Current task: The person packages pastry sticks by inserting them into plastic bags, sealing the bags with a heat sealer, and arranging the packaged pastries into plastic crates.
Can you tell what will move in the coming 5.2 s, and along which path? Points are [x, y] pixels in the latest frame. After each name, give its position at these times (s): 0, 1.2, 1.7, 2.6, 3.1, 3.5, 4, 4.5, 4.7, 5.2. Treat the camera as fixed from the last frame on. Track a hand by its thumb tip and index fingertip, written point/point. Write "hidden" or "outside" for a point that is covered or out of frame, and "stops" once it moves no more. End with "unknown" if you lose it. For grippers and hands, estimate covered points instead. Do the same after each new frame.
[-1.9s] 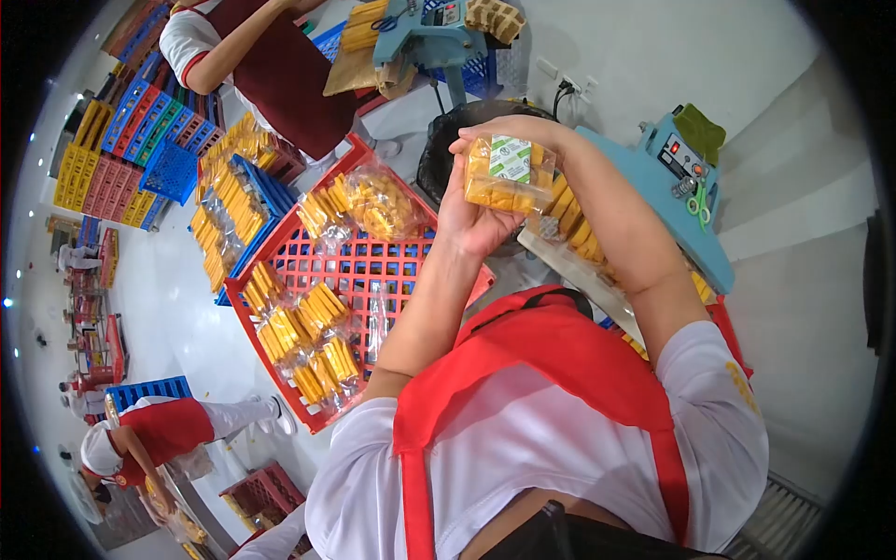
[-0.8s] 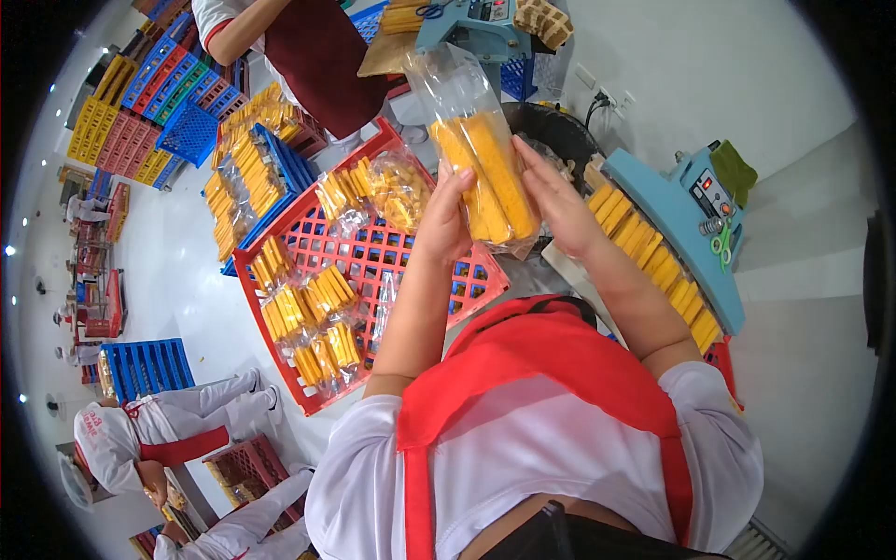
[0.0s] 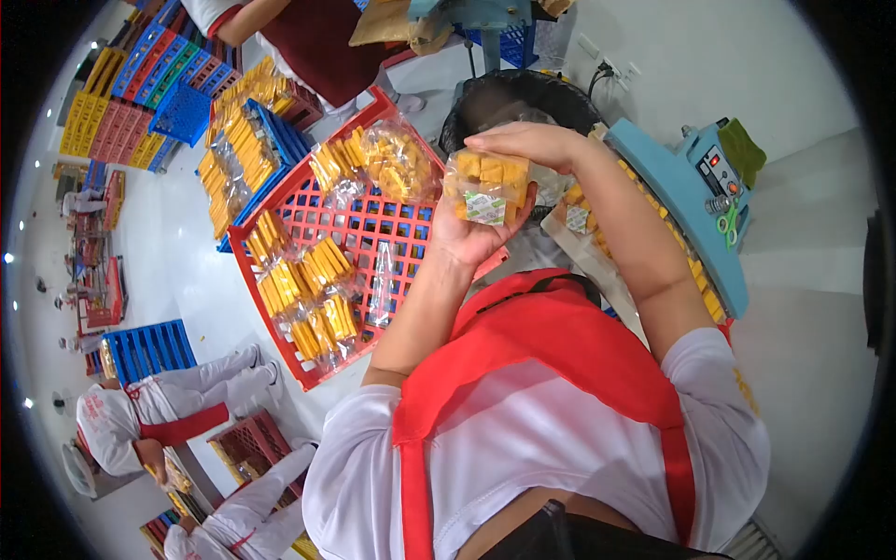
clear bag of yellow pastry sticks: [489, 188] [466, 255] stops
clear bag of yellow pastry sticks: [332, 260] [332, 260] [325, 260] [378, 132] [400, 151] [441, 181] [369, 140] [427, 181] [458, 195] [468, 196]
left hand: [454, 161]/[506, 157] [354, 327]/[354, 328] [316, 271]/[318, 272] [400, 143]/[298, 137] [427, 210]/[311, 124] [453, 243]/[340, 131] [341, 169]/[313, 127] [359, 167]/[401, 129] [409, 170]/[449, 145] [419, 179]/[460, 161]
right hand: [475, 146]/[467, 147] [486, 275]/[489, 284] [456, 292]/[460, 299] [436, 161]/[406, 114] [442, 138]/[395, 148] [454, 135]/[400, 146] [441, 177]/[430, 115] [433, 188]/[416, 110] [412, 153]/[410, 143] [422, 164]/[424, 186]

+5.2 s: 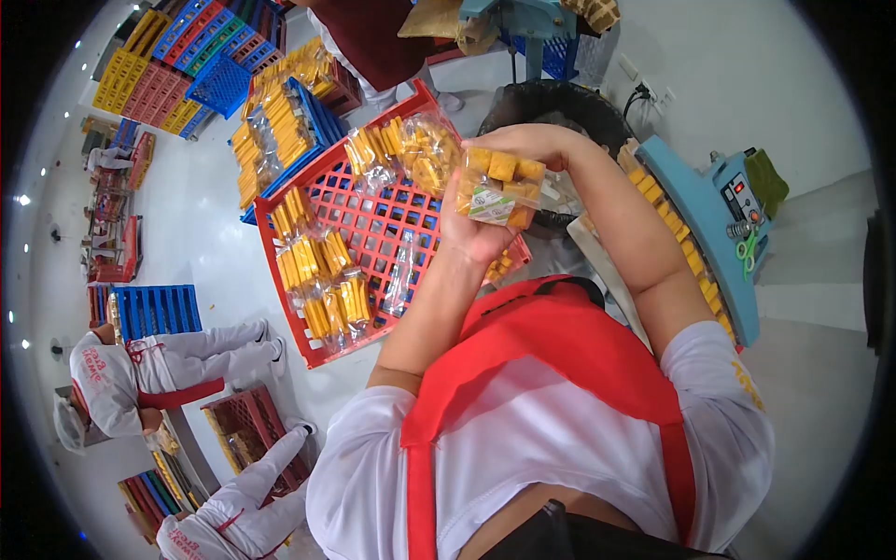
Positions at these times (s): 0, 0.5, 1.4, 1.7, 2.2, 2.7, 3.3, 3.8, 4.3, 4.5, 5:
clear bag of yellow pastry sticks: [501, 189] [468, 207] [484, 224] [490, 227] [499, 242] stops
clear bag of yellow pastry sticks: [356, 301] [356, 301] [356, 301] [356, 301] [357, 296] [333, 300] [451, 188] [475, 158] [454, 164] [464, 198] [494, 187]
left hand: [460, 161]/[501, 150] [431, 166]/[479, 161] [376, 351]/[376, 352] [358, 330]/[353, 339] [369, 324]/[354, 324] [317, 282]/[316, 294] [253, 165]/[289, 118] [439, 139]/[458, 112] [440, 221]/[419, 151] [418, 247]/[428, 174] [407, 188]/[454, 173]
right hand: [466, 146]/[463, 170] [467, 127]/[468, 108] [482, 226]/[483, 229] [494, 234]/[495, 238] [488, 260]/[489, 266] [447, 228]/[444, 235] [529, 202]/[462, 185] [510, 188]/[489, 155] [511, 160]/[513, 106] [567, 100]/[571, 60] [545, 155]/[551, 169]

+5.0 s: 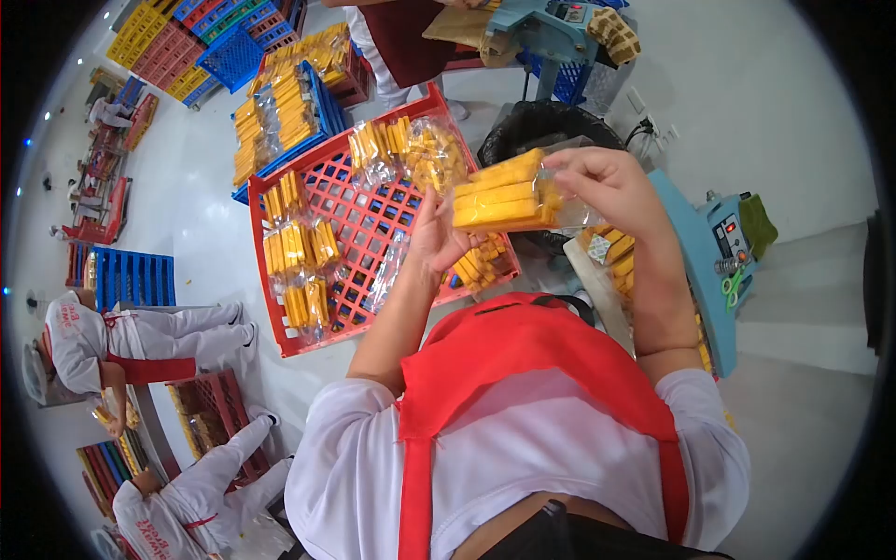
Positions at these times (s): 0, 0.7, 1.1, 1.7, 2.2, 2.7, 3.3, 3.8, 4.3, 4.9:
clear bag of yellow pastry sticks: [507, 195] [498, 195] [487, 219] [485, 201] [477, 215] [486, 224] [486, 205] [532, 205] [540, 196] [528, 194]
left hand: [420, 184]/[467, 177] [415, 160]/[425, 138] [364, 173]/[421, 133] [442, 229]/[414, 160] [428, 260]/[401, 170] [430, 239]/[406, 159] [428, 181]/[442, 160] [537, 242]/[513, 147] [503, 154]/[556, 156] [489, 152]/[539, 152]
right hand: [567, 170]/[570, 184] [584, 219]/[569, 175] [555, 215]/[546, 183] [558, 203]/[545, 174] [589, 233]/[582, 201] [578, 259]/[574, 219] [575, 213]/[558, 180] [546, 176]/[542, 168] [528, 136]/[505, 138] [510, 132]/[494, 123]

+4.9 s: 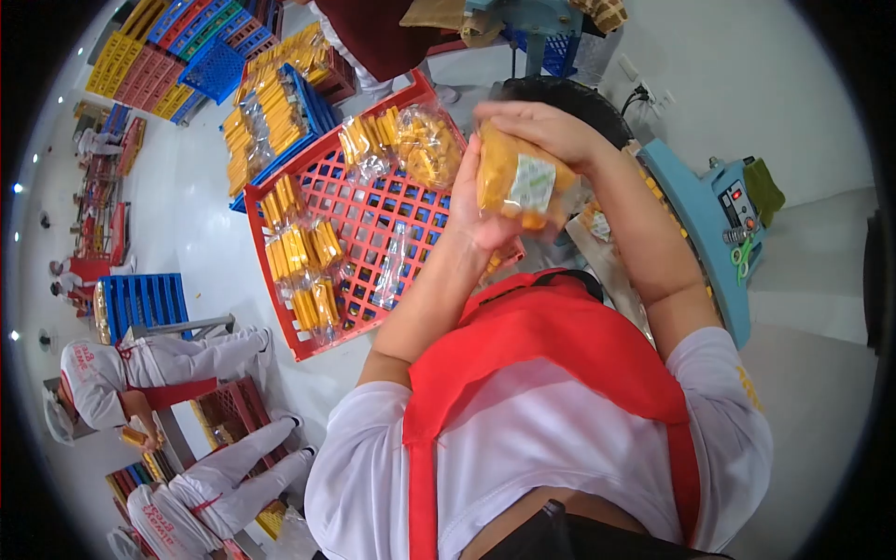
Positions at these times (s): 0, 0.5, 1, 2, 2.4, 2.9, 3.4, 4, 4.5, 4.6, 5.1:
clear bag of yellow pastry sticks: [522, 179] [475, 182] [427, 212] [449, 179] [444, 190] [438, 194] [465, 228] [475, 236] [476, 225] stops
left hand: [475, 141]/[527, 135] [367, 184]/[427, 159] [326, 217]/[349, 154] [410, 206]/[385, 149] [403, 188]/[400, 150] [391, 221]/[386, 167] [436, 250]/[415, 183] [440, 272]/[421, 188] [429, 247]/[422, 178] [437, 257]/[425, 176] [430, 259]/[431, 172]
right hand: [494, 117]/[477, 109] [557, 105]/[556, 121] [531, 274]/[499, 179] [557, 151]/[521, 151] [540, 236]/[504, 181] [584, 175]/[537, 153] [542, 242]/[513, 202] [553, 243]/[533, 204] [545, 236]/[538, 227] [548, 232]/[537, 218] [546, 233]/[537, 218]

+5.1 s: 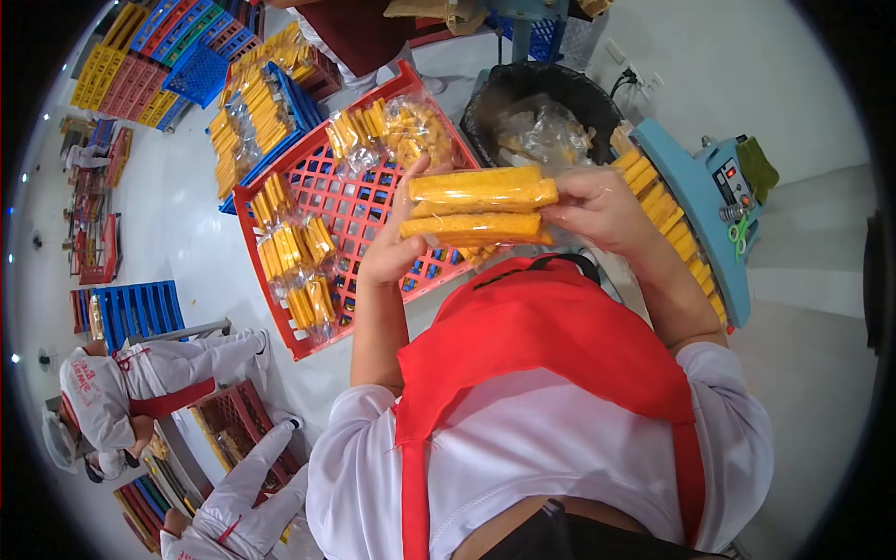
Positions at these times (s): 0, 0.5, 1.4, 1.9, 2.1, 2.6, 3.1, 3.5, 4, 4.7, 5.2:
clear bag of yellow pastry sticks: [477, 207] [487, 202] [487, 206] [464, 201] [460, 184] [487, 115] [529, 96] [440, 202] [439, 245] stops
left hand: [427, 243]/[423, 157] [422, 217]/[435, 161] [419, 228]/[429, 164] [390, 210]/[405, 166] [388, 179]/[408, 153] [468, 126]/[436, 104] [529, 142]/[500, 102] [442, 226]/[398, 171] [422, 262]/[401, 237] [329, 332]/[329, 345] [303, 321]/[303, 322]
right hand: [545, 212]/[535, 197] [547, 215]/[541, 199] [539, 207]/[532, 191] [540, 211]/[510, 183] [534, 188]/[502, 163] [530, 103]/[495, 107] [545, 81]/[513, 79] [460, 123]/[429, 148] [439, 249]/[430, 231] [456, 266]/[438, 262] [445, 248]/[443, 248]

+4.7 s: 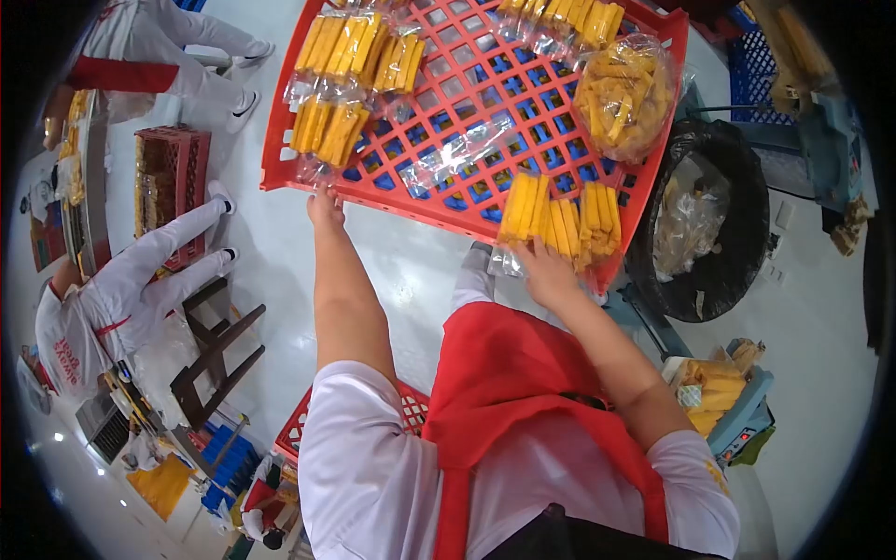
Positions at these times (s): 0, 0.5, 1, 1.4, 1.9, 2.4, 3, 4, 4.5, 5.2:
clear bag of yellow pastry sticks: [343, 133] [332, 154] [763, 381] [846, 324] [798, 434] [749, 396] [776, 394] [771, 406] [762, 380] [773, 368]
left hand: [326, 183]/[314, 192] [303, 165]/[303, 164] unknown
right hand: [537, 271]/[522, 244] [560, 272]/[555, 264] [725, 310]/[660, 281] [791, 499]/[815, 472] [732, 558]/[787, 502] unknown

